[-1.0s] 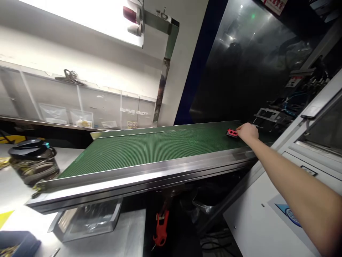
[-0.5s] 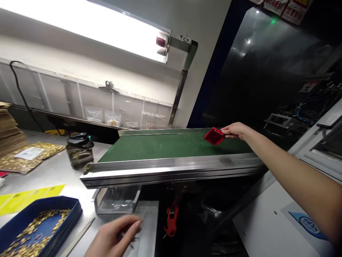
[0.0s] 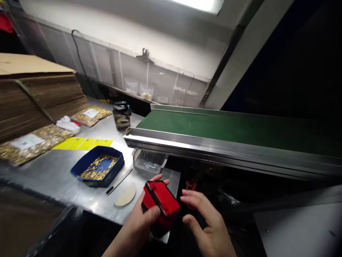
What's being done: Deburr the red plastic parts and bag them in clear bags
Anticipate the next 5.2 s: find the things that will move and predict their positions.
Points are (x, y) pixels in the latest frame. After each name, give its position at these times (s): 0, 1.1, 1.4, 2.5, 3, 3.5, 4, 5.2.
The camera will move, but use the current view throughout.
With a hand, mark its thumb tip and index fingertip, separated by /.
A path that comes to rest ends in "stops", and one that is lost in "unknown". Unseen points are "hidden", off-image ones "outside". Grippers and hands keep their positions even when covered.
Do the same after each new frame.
red plastic housing with black trim: (160, 204) (185, 237) (186, 238) (178, 244) (177, 254) outside outside outside
metal nail clipper: hidden (163, 193) (163, 193) (163, 193) (163, 193) (163, 193) (163, 201) outside
left hand: (159, 204)/(159, 176) (177, 240)/(179, 207) (185, 241)/(186, 216) (167, 210)/(181, 213) (163, 210)/(184, 216) (153, 237)/(174, 251) outside outside
right hand: (182, 218)/(177, 201) (201, 251)/(194, 243) outside/(192, 248) outside outside/(197, 242) (190, 218)/(186, 216) (165, 203)/(165, 205) outside

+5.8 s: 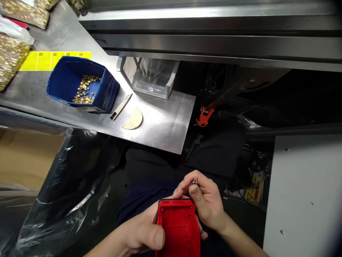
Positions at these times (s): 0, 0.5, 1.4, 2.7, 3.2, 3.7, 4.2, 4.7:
red plastic housing with black trim: (178, 230) (178, 228) (174, 221) (177, 231) (178, 230) (171, 208) (170, 203) (169, 205)
metal nail clipper: (196, 182) (188, 189) (172, 202) (169, 202) (169, 197) (175, 207) (169, 209) (165, 211)
left hand: (159, 243)/(197, 211) (160, 252)/(192, 203) (180, 243)/(188, 201) (180, 235)/(194, 211) (179, 234)/(194, 208) (176, 247)/(186, 186) (185, 249)/(187, 190) (178, 247)/(184, 188)

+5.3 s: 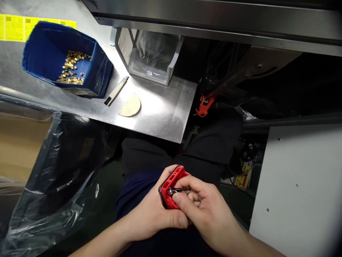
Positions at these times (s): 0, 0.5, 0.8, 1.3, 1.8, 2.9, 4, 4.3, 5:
red plastic housing with black trim: (172, 187) (178, 201) (171, 206) (162, 172) (160, 170) (173, 153) (173, 164) (176, 169) (176, 168)
metal nail clipper: (178, 191) (198, 142) (173, 123) (204, 170) (183, 199) (206, 158) (198, 183) (201, 180) (195, 171)
left hand: (192, 223)/(187, 175) (172, 205)/(185, 170) (161, 211)/(182, 170) (150, 165)/(159, 143) (135, 141)/(164, 141) (181, 169)/(168, 138) (173, 167)/(173, 145) (168, 153)/(178, 151) (171, 145)/(177, 149)
right hand: (174, 196)/(171, 199) (196, 148)/(195, 147) (173, 125)/(176, 119) (184, 168)/(190, 169) (172, 193)/(165, 181) (189, 152)/(196, 171) (182, 176)/(188, 187) (184, 175)/(190, 186) (181, 167)/(192, 180)

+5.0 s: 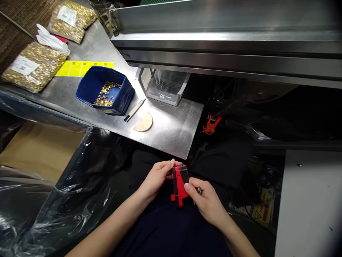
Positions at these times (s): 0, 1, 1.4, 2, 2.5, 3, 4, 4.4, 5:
red plastic housing with black trim: (180, 185) (181, 168) (189, 167) (168, 167) (161, 177) (148, 203) (148, 199) (155, 201) (156, 202)
metal nail clipper: (199, 191) (193, 188) (211, 166) (193, 173) (190, 177) (162, 135) (158, 134) stops
half-round beige felt pad: (144, 123) (144, 123) (144, 123) (144, 123) (144, 123) (144, 123) (168, 205) (157, 209) (157, 209)
left hand: (177, 161)/(183, 165) (173, 161)/(185, 161) (175, 162)/(185, 162) (154, 156)/(173, 160) (155, 173)/(163, 158) (148, 175)/(158, 180) (146, 176)/(162, 172) (154, 176)/(168, 176) (156, 176)/(170, 179)
right hand: (185, 184)/(195, 199) (184, 179)/(180, 178) (201, 160)/(196, 165) (179, 168)/(174, 173) (179, 172)/(176, 177) (163, 137)/(163, 130) (170, 211)/(163, 208) (166, 217)/(166, 217) (168, 217)/(168, 217)

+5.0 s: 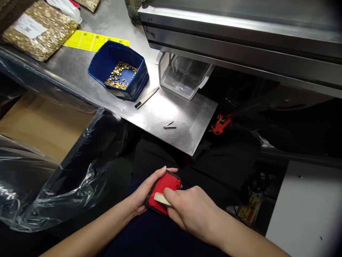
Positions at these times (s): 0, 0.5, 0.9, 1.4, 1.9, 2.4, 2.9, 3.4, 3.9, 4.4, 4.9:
red plastic housing with black trim: (162, 192) (163, 192) (161, 195) (162, 194) (163, 194) (162, 192) (163, 191) (160, 189) (157, 192) (141, 165) (146, 164)
half-round beige felt pad: (162, 199) (165, 193) (175, 198) (175, 199) (172, 196) (171, 192) (174, 196) (174, 202) (162, 174) (158, 104) (158, 104)
left hand: (165, 167)/(176, 172) (165, 168)/(175, 171) (164, 166)/(174, 171) (166, 167)/(176, 172) (166, 168)/(176, 173) (165, 167)/(175, 172) (165, 165)/(174, 170) (161, 162)/(174, 167) (158, 163)/(168, 167) (127, 153)/(138, 145) (137, 153)/(144, 145)
right hand: (174, 208)/(175, 208) (175, 203)/(176, 204) (178, 201)/(175, 199) (178, 202)/(176, 201) (180, 203)/(177, 202) (178, 201)/(177, 200) (179, 200)/(176, 200) (180, 205)/(178, 206) (168, 179)/(168, 178) (188, 120)/(191, 124) (228, 126)/(221, 120)

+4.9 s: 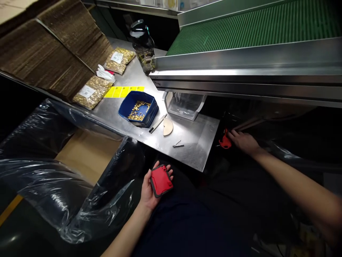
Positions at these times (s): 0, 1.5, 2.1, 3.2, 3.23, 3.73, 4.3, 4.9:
red plastic housing with black trim: (161, 181) (184, 194) (162, 158) (174, 146) (173, 146) (170, 145) stops
orange air blow gun: (226, 141) (206, 187) (223, 140) (225, 137) stops
small clear plastic bag: hidden hidden hidden hidden hidden hidden (171, 108) (176, 127)
left hand: (153, 169)/(159, 162) (173, 203)/(195, 177) (161, 152)/(162, 145) (172, 136)/(172, 133) (171, 136)/(171, 132) (169, 124)/(166, 117) (176, 114)/(173, 109) (172, 119)/(167, 120)
right hand: (235, 138)/(228, 133) (222, 188)/(224, 186) (225, 139)/(223, 133) (171, 108)/(174, 105) (171, 107)/(174, 105) (170, 104)/(176, 105) (173, 101)/(172, 105) (175, 133)/(179, 131)

